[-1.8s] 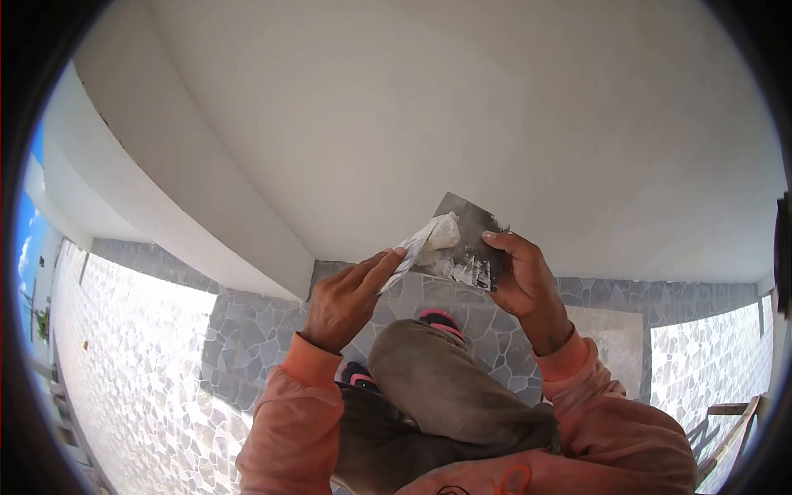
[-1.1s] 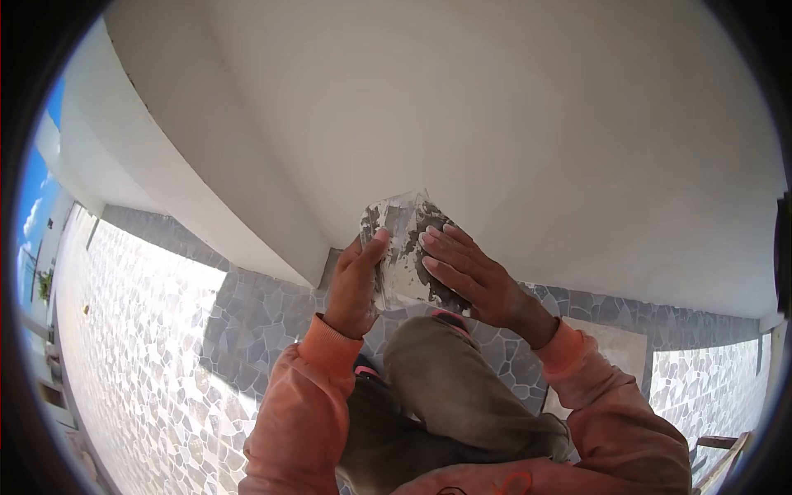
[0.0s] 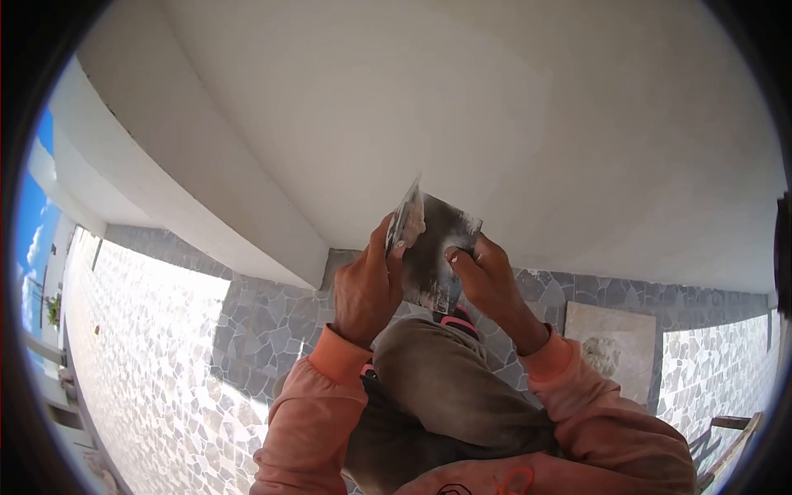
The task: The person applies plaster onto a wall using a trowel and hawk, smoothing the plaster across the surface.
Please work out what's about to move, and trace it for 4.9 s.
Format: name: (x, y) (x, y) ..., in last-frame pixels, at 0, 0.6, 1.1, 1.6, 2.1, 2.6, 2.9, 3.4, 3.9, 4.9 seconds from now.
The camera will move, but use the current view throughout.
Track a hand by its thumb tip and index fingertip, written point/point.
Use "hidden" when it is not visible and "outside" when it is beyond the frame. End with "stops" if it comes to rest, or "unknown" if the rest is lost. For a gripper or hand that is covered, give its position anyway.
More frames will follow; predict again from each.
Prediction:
large plaster-smeared metal plate: (406, 220) (401, 249) (367, 254) (377, 238) (384, 240) (387, 242) (382, 244) (376, 239) (385, 240) (379, 242)
small dark metal scraper: (439, 251) (451, 215) (457, 287) (447, 277) (444, 265) (446, 253) (447, 235) (450, 264) (459, 263) (473, 224)
left hand: (397, 250)/(387, 216) (388, 263)/(379, 238) (352, 248)/(353, 259) (361, 237)/(359, 238) (369, 241)/(367, 240) (373, 247)/(365, 238) (369, 247)/(364, 238) (364, 234)/(362, 246) (370, 242)/(368, 237) (364, 240)/(360, 238)
right hand: (453, 250)/(454, 246) (481, 209)/(466, 198) (472, 286)/(467, 279) (442, 286)/(447, 282) (442, 270)/(450, 266) (451, 254)/(452, 252) (455, 234)/(450, 227) (466, 263)/(459, 257) (470, 253)/(466, 255) (497, 224)/(490, 210)

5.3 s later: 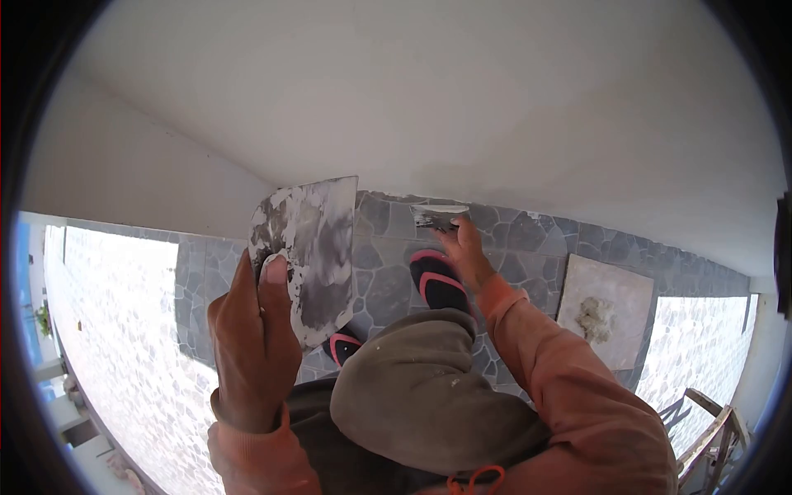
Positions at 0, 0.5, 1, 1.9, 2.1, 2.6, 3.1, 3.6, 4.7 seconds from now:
large plaster-smeared metal plate: (309, 257) (327, 243) (315, 260) (324, 247) (327, 249) (324, 251) (332, 245) (327, 253) (322, 255)
small dark metal scraper: (441, 217) (437, 196) (451, 155) (420, 199) (421, 195) (428, 210) (428, 196) (435, 213) (439, 212)
left hand: (278, 263)/(277, 255) (295, 254)/(298, 236) (282, 273)/(285, 258) (292, 263)/(289, 240) (297, 262)/(295, 241) (291, 264)/(288, 243) (302, 260)/(298, 239) (296, 266)/(292, 248) (292, 266)/(290, 243)
right hand: (453, 218)/(448, 208) (453, 195)/(446, 187) (487, 154)/(472, 135) (435, 194)/(428, 191) (423, 195)/(422, 190) (448, 207)/(439, 194) (443, 193)/(437, 184) (451, 214)/(443, 203) (456, 213)/(447, 202)

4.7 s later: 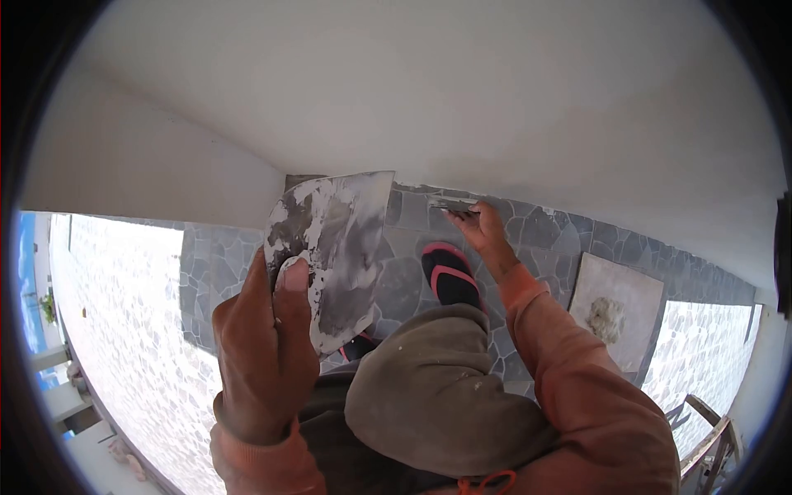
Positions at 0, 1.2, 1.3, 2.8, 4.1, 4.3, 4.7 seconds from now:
large plaster-smeared metal plate: (333, 256) (336, 252) (336, 250) (438, 324) (377, 358) (385, 318) (450, 353)
small dark metal scraper: (454, 204) (474, 215) (478, 210) (713, 433) (562, 489) (576, 403) (578, 278)
left hand: (299, 269)/(296, 241) (298, 265)/(299, 240) (300, 261)/(300, 237) (367, 311)/(451, 255) (316, 378)/(468, 276) (344, 337)/(433, 229) (372, 345)/(419, 281)
right hand: (472, 205)/(463, 194) (495, 214)/(485, 204) (496, 211)/(487, 201) unknown

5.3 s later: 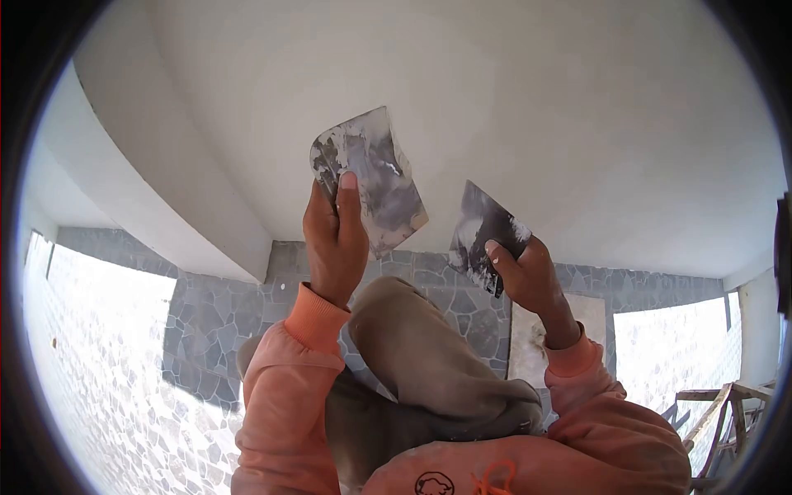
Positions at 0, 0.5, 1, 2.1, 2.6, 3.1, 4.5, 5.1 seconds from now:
large plaster-smeared metal plate: (371, 181) (391, 192) (393, 204) (321, 225) (322, 221) (338, 233) (369, 221) (368, 219)
small dark metal scraper: (486, 236) (437, 219) (430, 216) (474, 257) (442, 243) (452, 237) (466, 220) (465, 217)
left hand: (349, 178)/(356, 185) (386, 216)/(372, 201) (384, 225)/(375, 210) (297, 210)/(300, 229) (298, 209)/(301, 228) (319, 213)/(321, 227) (357, 201)/(361, 206) (357, 200)/(361, 206)
right hand: (493, 244)/(490, 221) (442, 235)/(444, 216) (431, 220)/(432, 211) (482, 258)/(481, 261) (449, 244)/(448, 247) (456, 244)/(456, 241) (477, 222)/(469, 211) (475, 220)/(467, 209)

